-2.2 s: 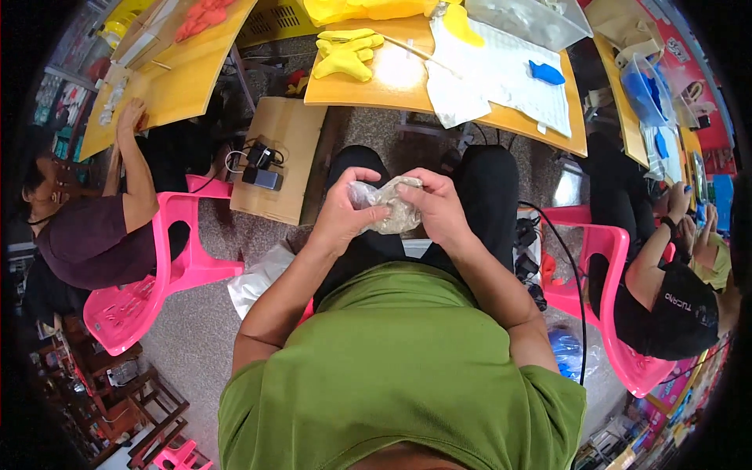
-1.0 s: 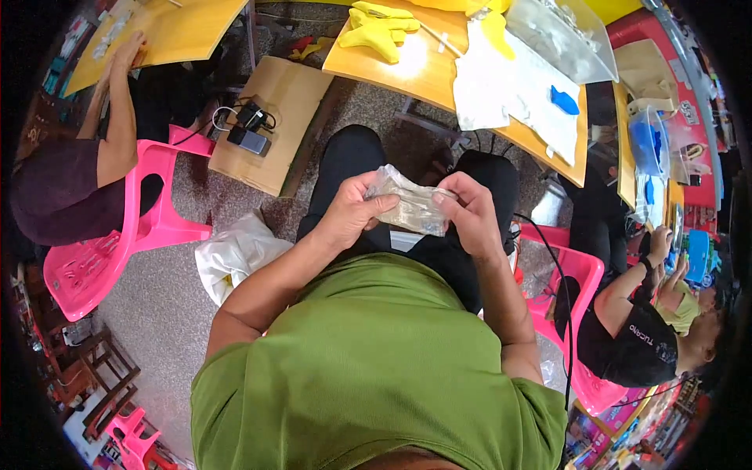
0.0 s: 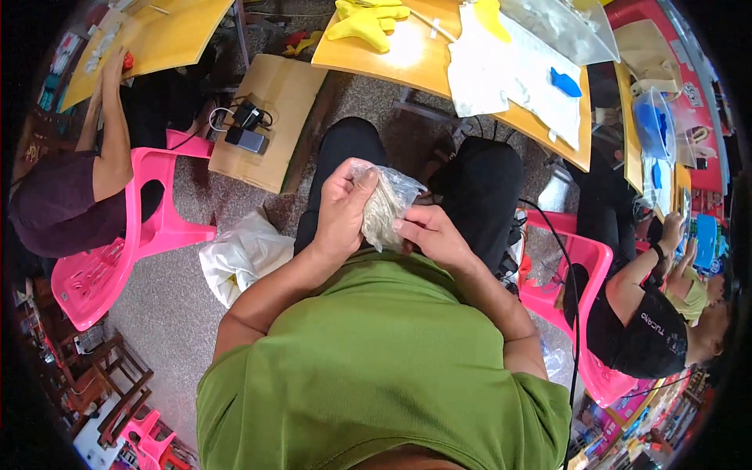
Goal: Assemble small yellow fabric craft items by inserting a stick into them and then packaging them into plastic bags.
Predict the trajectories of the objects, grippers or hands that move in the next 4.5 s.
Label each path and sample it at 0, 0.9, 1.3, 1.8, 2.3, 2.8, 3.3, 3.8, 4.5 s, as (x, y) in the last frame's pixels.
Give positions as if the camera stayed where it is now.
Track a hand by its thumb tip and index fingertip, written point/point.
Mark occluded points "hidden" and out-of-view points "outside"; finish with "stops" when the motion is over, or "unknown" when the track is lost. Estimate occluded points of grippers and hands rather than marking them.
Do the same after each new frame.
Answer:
small clear plastic bag of beige filling: (384, 206) (380, 205) (363, 200) (382, 195) (378, 196) (381, 203) (402, 226) (397, 217) (392, 215)
left hand: (370, 171)/(374, 172) (375, 183)/(387, 178) (364, 164)/(374, 170) (369, 174)/(379, 162) (377, 176)/(374, 172) (373, 179)/(372, 163) (395, 245)/(419, 203) (388, 232)/(392, 209) (388, 224)/(385, 213)
right hand: (395, 230)/(389, 231) (389, 227)/(388, 236) (397, 212)/(399, 219) (390, 199)/(390, 176) (376, 222)/(374, 195) (385, 220)/(385, 215) (393, 242)/(385, 241) (406, 232)/(401, 213) (408, 215)/(407, 203)

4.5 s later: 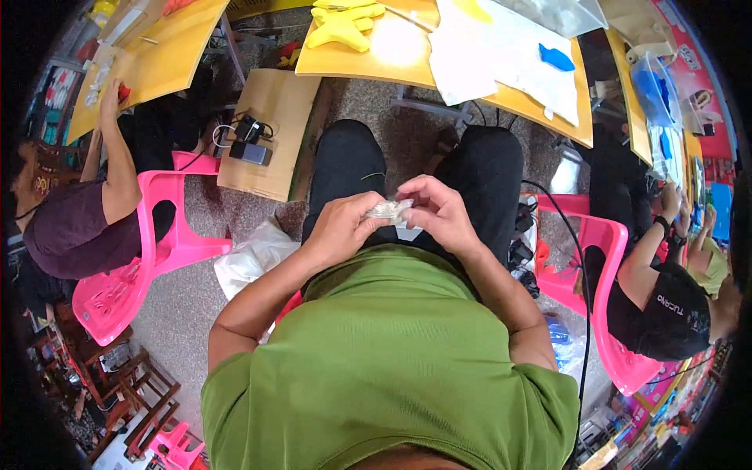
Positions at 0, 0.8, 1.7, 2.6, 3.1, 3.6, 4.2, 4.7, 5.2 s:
small clear plastic bag of beige filling: (390, 211) (390, 210) (490, 58) stops
yellow banana-shaped fabric piece: hidden hidden hidden hidden outside (404, 123) (418, 166) (419, 171) (402, 180)
left hand: (385, 220)/(381, 210) (385, 225)/(384, 216) (336, 23)/(338, 20) outside outside (374, 142)/(376, 143) (414, 181)/(406, 167) (400, 172)/(395, 177) (406, 180)/(396, 182)
right hand: (404, 210)/(402, 197) (400, 222)/(394, 197) (479, 80)/(487, 67) (396, 121)/(401, 114) (408, 106)/(401, 107) (426, 136)/(416, 139) (416, 181)/(422, 183) (417, 180)/(421, 187) (410, 188)/(415, 192)

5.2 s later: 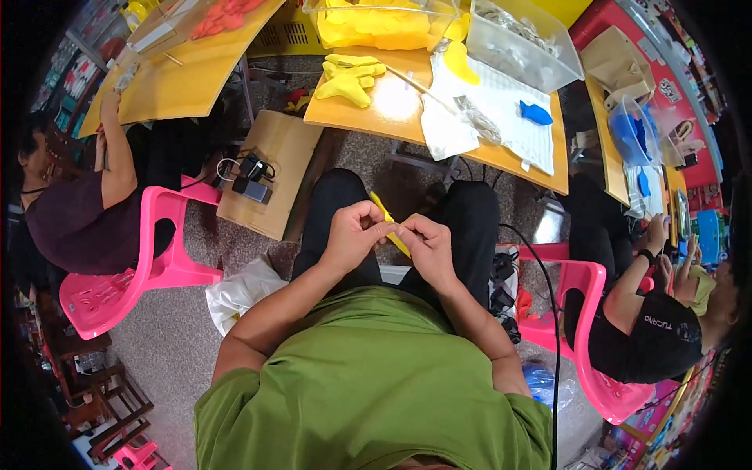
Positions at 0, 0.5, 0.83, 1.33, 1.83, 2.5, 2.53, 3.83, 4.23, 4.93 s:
yellow banana-shaped fabric piece: (390, 224) (393, 221) (392, 219) (386, 222) (381, 229) (380, 257) (378, 254) (373, 218) (379, 227) (378, 223)
left hand: (393, 224)/(385, 226) (384, 222)/(381, 215) (377, 223)/(384, 209) (386, 222)/(391, 212) (381, 232)/(378, 224) (381, 245)/(389, 255) (378, 240)/(387, 251) (380, 225)/(373, 206) (380, 216)/(384, 206) (374, 225)/(378, 215)
right hand: (397, 231)/(401, 236) (389, 238)/(395, 238) (388, 240)/(392, 238) (382, 248)/(391, 249) (395, 233)/(401, 238) (387, 238)/(395, 236) (387, 237)/(395, 235) (389, 232)/(388, 240) (374, 255)/(378, 259) (384, 240)/(386, 237)

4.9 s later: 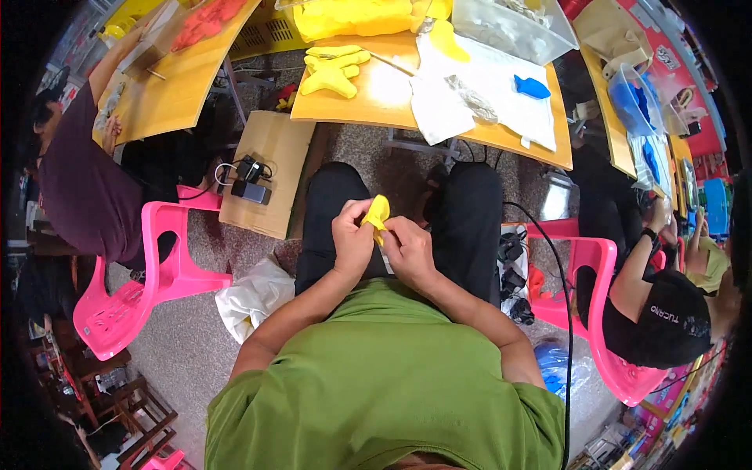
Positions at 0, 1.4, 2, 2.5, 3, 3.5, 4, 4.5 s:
yellow banana-shaped fabric piece: (377, 215) (388, 227) (384, 243) (380, 230) (381, 240) (386, 228) (381, 223) (387, 220)
left hand: (373, 218)/(376, 206) (385, 231)/(386, 227) (376, 250)/(389, 244) (371, 227)/(375, 220) (380, 235)/(391, 237) (358, 217)/(369, 211) (370, 226)/(370, 222) (385, 224)/(378, 212)
right hand: (384, 232)/(386, 228) (392, 227)/(399, 228) (388, 226)/(393, 230) (388, 227)/(395, 231) (386, 227)/(391, 225) (395, 226)/(395, 221) (401, 220)/(399, 221) (402, 219)/(401, 222)

